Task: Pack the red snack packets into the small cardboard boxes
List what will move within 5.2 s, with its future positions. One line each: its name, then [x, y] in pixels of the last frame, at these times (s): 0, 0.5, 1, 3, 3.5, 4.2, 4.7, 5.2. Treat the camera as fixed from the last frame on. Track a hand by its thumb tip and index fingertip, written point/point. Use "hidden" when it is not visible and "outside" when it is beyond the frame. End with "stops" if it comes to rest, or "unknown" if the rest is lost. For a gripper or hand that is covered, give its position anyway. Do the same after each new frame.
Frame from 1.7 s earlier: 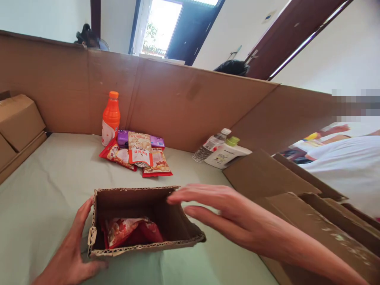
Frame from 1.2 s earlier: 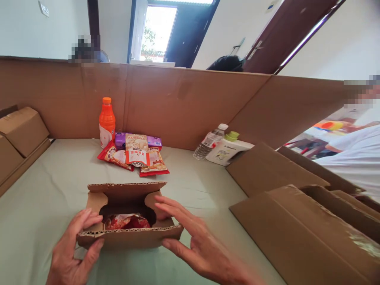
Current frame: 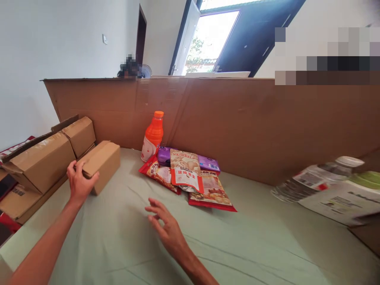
small cardboard box: [101, 165] [98, 142] stops
small taped cardboard box: hidden hidden hidden [185, 261] [180, 252] [182, 249] [188, 249] [196, 254]
beige and red snack packet: [186, 170] [186, 170] [186, 170] [183, 231] [159, 248] [166, 254] [164, 262] [188, 259]
left hand: [95, 173]/[86, 162] [105, 151]/[82, 143] unknown
right hand: [150, 215]/[144, 210] [227, 269]/[213, 252] unknown

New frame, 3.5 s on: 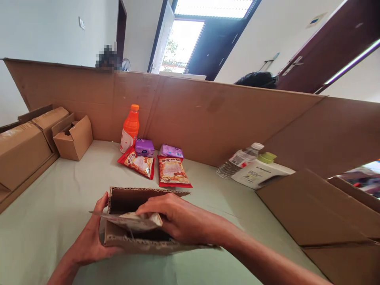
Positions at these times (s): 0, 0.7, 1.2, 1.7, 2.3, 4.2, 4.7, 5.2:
small taped cardboard box: [148, 222] [149, 219] [156, 221] [151, 221] [152, 220] hidden [48, 166] [48, 166]
small taped cardboard box: [350, 265] [350, 265] [350, 265] [350, 265] [350, 265] [256, 258] [164, 246] [153, 222]
beige and red snack packet: [132, 221] [138, 227] [137, 233] [154, 226] hidden hidden hidden hidden
left hand: [121, 247]/[105, 194] [124, 245]/[110, 193] [125, 247]/[113, 195] [121, 248]/[113, 206] [121, 225]/[127, 201] unknown
right hand: [159, 216]/[146, 221] [163, 222]/[161, 228] [155, 234]/[145, 236] [206, 266]/[185, 220] [185, 235]/[171, 213] outside [263, 247]/[241, 233] [173, 164]/[180, 173]

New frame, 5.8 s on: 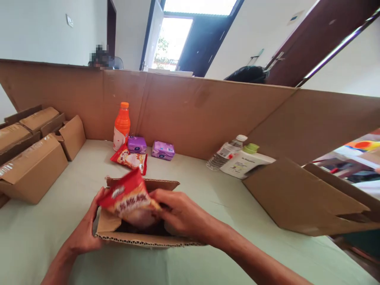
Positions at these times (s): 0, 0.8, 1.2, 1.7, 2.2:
small taped cardboard box: [142, 218] [134, 225] [138, 218] [148, 214] [139, 217]
red snack packet: [132, 202] [126, 220] [139, 218] hidden hidden
left hand: [113, 239]/[101, 188] [113, 243]/[104, 191] [112, 237]/[106, 193] [108, 216]/[105, 195] [113, 247]/[119, 211]
right hand: [158, 209]/[156, 215] [144, 229]/[129, 220] [157, 207]/[140, 198] [168, 236]/[158, 197] [167, 221]/[158, 199]

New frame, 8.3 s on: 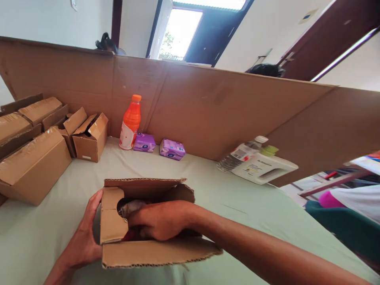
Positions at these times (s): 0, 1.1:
small cardboard box with torn flap: [151, 224] [152, 214]
left hand: [120, 242]/[101, 190] [109, 218]/[109, 188]
right hand: [143, 237]/[128, 246] [177, 193]/[165, 173]

